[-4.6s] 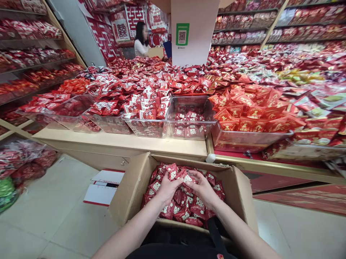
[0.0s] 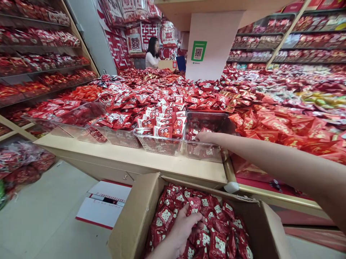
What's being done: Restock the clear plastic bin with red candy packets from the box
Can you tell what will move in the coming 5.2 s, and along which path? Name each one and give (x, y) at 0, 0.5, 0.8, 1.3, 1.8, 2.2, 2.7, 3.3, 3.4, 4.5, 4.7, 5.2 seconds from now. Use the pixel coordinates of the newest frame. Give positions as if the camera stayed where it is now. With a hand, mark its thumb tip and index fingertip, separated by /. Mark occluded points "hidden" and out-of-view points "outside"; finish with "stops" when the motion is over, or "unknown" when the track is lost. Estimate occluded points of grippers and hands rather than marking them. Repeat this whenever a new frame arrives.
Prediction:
red candy packet with white print: (195, 206) (195, 206) (195, 207) (196, 207) (195, 207) (195, 207) (207, 203) (216, 199) (219, 198) (205, 133) stops
left hand: (202, 214)/(197, 207) (201, 215)/(194, 204) (202, 215)/(198, 206) (202, 215)/(200, 207) (202, 215)/(200, 209) (202, 214)/(199, 209) (219, 220)/(216, 208) (213, 201)/(216, 196) (213, 206)/(215, 193) (187, 216)/(192, 210) (188, 216)/(193, 210) (189, 218)/(196, 213)

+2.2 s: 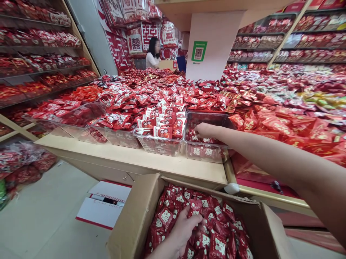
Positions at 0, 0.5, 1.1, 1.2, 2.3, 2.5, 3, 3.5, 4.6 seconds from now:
red candy packet with white print: (195, 208) (207, 205) (216, 201) (219, 200) (205, 134) (205, 134) (205, 135) (203, 133) hidden
left hand: (202, 216)/(199, 211) (219, 222)/(216, 210) (213, 202)/(216, 198) (213, 208)/(215, 195) (186, 218)/(192, 211) (187, 218)/(193, 211) (189, 220)/(195, 214) (190, 223)/(197, 218) (191, 227)/(198, 222)
right hand: (198, 136)/(198, 135) (212, 213)/(206, 202) (232, 216)/(236, 188) (232, 209)/(235, 192) (203, 141)/(203, 144) (205, 147)/(204, 142) (209, 150)/(209, 148) (194, 152)/(198, 149) unknown

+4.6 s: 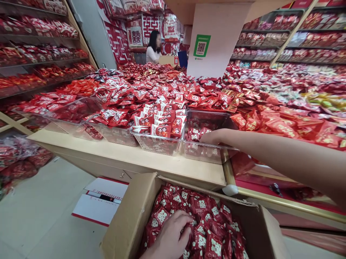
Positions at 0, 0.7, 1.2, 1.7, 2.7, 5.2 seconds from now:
left hand: (187, 229)/(195, 224) (188, 232)/(194, 230) (188, 235)/(195, 233) (186, 236)/(194, 234) (186, 238)/(194, 235) (192, 248)/(195, 226)

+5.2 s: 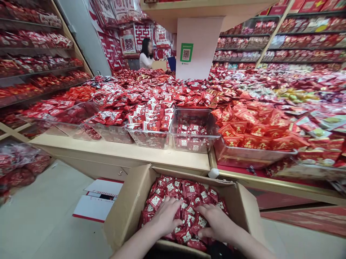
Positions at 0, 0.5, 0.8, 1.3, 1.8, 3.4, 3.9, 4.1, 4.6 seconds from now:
left hand: (181, 225)/(184, 207) (177, 213)/(177, 211) (178, 215)/(178, 214) stops
right hand: (201, 240)/(195, 216) (199, 148)/(194, 148) (197, 142)/(196, 140) (200, 136)/(199, 138) (198, 136)/(197, 136) (198, 137)/(194, 135) (197, 140)/(195, 139) (192, 140)/(192, 140) (193, 138)/(194, 139)

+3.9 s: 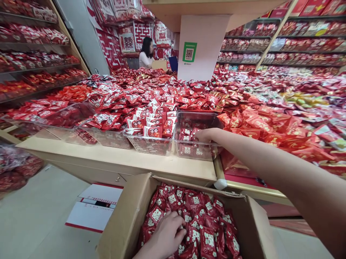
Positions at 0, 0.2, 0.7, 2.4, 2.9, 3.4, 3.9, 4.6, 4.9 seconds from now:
red candy packet with white print: hidden hidden hidden hidden (216, 213) (207, 218) (222, 161) (184, 136) (184, 135)
red candy packet with white print: hidden hidden hidden hidden (177, 218) (194, 231) (181, 226) (179, 230) (180, 232)
left hand: (183, 230)/(185, 228) (183, 231)/(185, 229) (183, 231)/(185, 228) (185, 242)/(187, 237) (177, 203)/(180, 203) (199, 210)/(204, 217) (182, 212)/(186, 208) (181, 215)/(185, 216) (182, 216)/(186, 218)
right hand: (203, 147)/(200, 144) (198, 146)/(197, 146) (198, 144)/(199, 145) (212, 257)/(203, 224) (213, 215)/(215, 210) (218, 215)/(220, 221) (221, 173)/(216, 160) (189, 154)/(189, 149) (180, 148)/(186, 147)

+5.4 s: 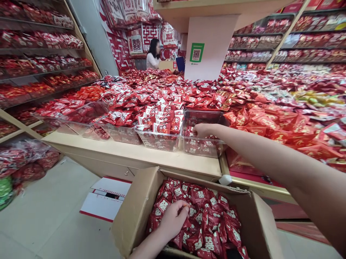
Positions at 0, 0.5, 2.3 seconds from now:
red candy packet with white print: (185, 220) (184, 217) (209, 199)
left hand: (187, 206)/(191, 209) (184, 201)/(188, 205) (210, 185)/(208, 183)
right hand: (199, 141)/(198, 140) (202, 142)/(205, 138) (222, 200)/(210, 191)

